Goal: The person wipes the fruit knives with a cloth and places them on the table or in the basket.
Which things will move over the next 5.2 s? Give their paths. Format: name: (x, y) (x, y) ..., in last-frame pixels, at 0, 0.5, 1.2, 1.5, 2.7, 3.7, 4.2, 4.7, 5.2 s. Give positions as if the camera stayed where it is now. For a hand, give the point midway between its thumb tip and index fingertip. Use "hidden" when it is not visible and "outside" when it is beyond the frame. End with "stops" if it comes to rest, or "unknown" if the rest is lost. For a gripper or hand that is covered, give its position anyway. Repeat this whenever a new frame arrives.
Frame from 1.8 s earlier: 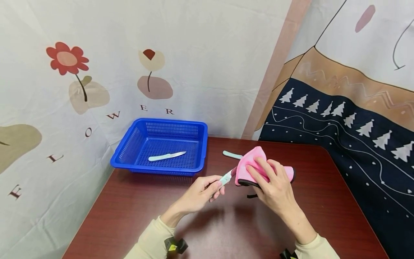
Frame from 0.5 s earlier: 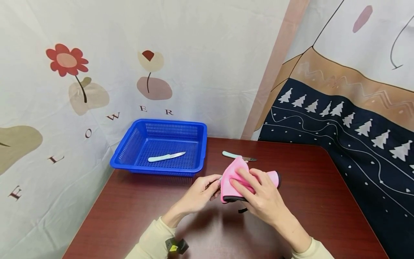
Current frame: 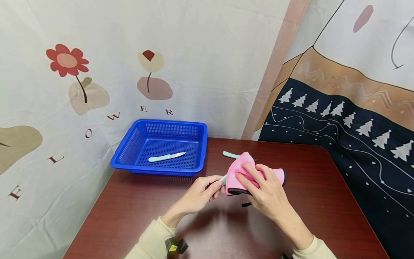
pink cloth with black trim: (250, 174) (260, 167) (272, 165) (276, 168) (281, 174) (282, 177) (280, 175) (281, 177) (286, 179)
fruit knife with pale blue handle: (224, 180) (227, 177) (222, 175) (207, 166) (155, 134) (153, 134) (158, 133) (160, 145) (160, 145)
left hand: (219, 187) (216, 189) (210, 187) (197, 177) (147, 138) (144, 137) (148, 135) (154, 129) (180, 126)
right hand: (235, 181) (246, 175) (258, 171) (262, 173) (270, 179) (273, 182) (270, 180) (271, 181) (277, 183)

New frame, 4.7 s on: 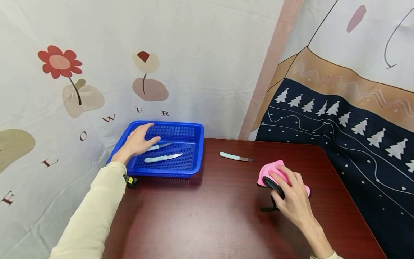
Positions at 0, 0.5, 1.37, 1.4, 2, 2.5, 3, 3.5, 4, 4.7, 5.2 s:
pink cloth with black trim: (278, 177) (283, 179) (287, 181) (287, 181) (291, 184) (291, 185) (290, 186) (289, 185) (288, 185) (269, 177) (245, 179)
fruit knife with pale blue handle: (237, 158) (237, 158) (237, 158) (237, 158) (237, 158) (237, 158) (238, 158) (236, 160) (237, 166) (229, 173) (221, 174)
left hand: (150, 130) (176, 127) (232, 140) (233, 141) (237, 154) (233, 157) (230, 160) (225, 161) (224, 167) (216, 177) (212, 176)
right hand: (268, 181) (274, 183) (279, 185) (279, 185) (283, 186) (282, 189) (282, 190) (280, 189) (279, 189) (259, 183) (235, 186)

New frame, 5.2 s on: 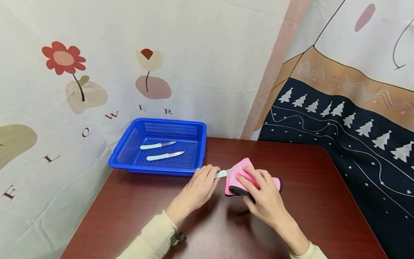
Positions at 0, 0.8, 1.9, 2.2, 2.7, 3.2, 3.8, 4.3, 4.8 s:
pink cloth with black trim: (247, 179) (247, 178) (263, 170) (253, 173) (238, 182) (242, 179) (253, 175) (264, 168) (253, 171)
right hand: (237, 185) (236, 184) (253, 174) (243, 178) (228, 188) (232, 185) (242, 179) (254, 172) (243, 175)

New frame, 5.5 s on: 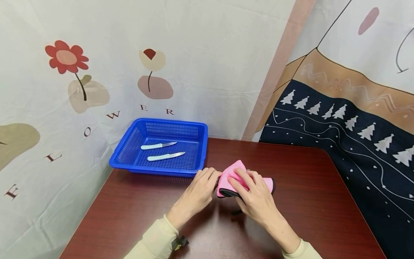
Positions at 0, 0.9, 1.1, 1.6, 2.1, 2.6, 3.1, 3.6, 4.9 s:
pink cloth with black trim: (239, 181) (255, 173) (259, 172) (270, 169) (251, 176) (240, 183) (244, 179) (253, 174) (271, 170)
right hand: (228, 186) (244, 177) (248, 175) (259, 171) (240, 181) (228, 190) (232, 185) (242, 179) (261, 174)

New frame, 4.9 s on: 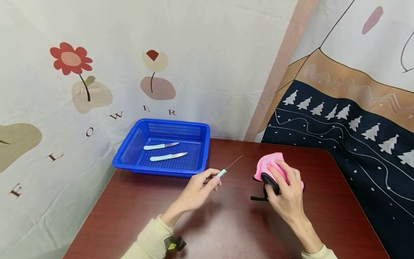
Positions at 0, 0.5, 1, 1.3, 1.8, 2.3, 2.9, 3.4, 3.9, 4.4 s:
pink cloth with black trim: (274, 170) (257, 178) (244, 184) (244, 183) (252, 177) (264, 169) (275, 166) (245, 183) (241, 183) (255, 174)
fruit knife with pale blue handle: (224, 171) (227, 175) (251, 167) (252, 168) (226, 181) (229, 179) (228, 178) (222, 183) (247, 167) (227, 180)
left hand: (215, 179) (219, 183) (221, 188) (220, 190) stops
right hand: (264, 175) (245, 184) (232, 191) (232, 190) (239, 183) (251, 174) (263, 170) (234, 189) (230, 189) (242, 179)

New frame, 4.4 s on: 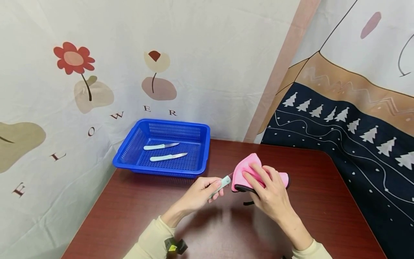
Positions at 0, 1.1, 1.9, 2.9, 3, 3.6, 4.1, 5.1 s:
pink cloth with black trim: (254, 174) (268, 168) (241, 184) (261, 170) (265, 168) (272, 166) (249, 180) (257, 172)
fruit knife with pale blue handle: (226, 180) (225, 176) (247, 168) (227, 179) stops
right hand: (242, 179) (256, 172) (229, 190) (248, 175) (252, 172) (260, 171) (237, 186) (243, 178)

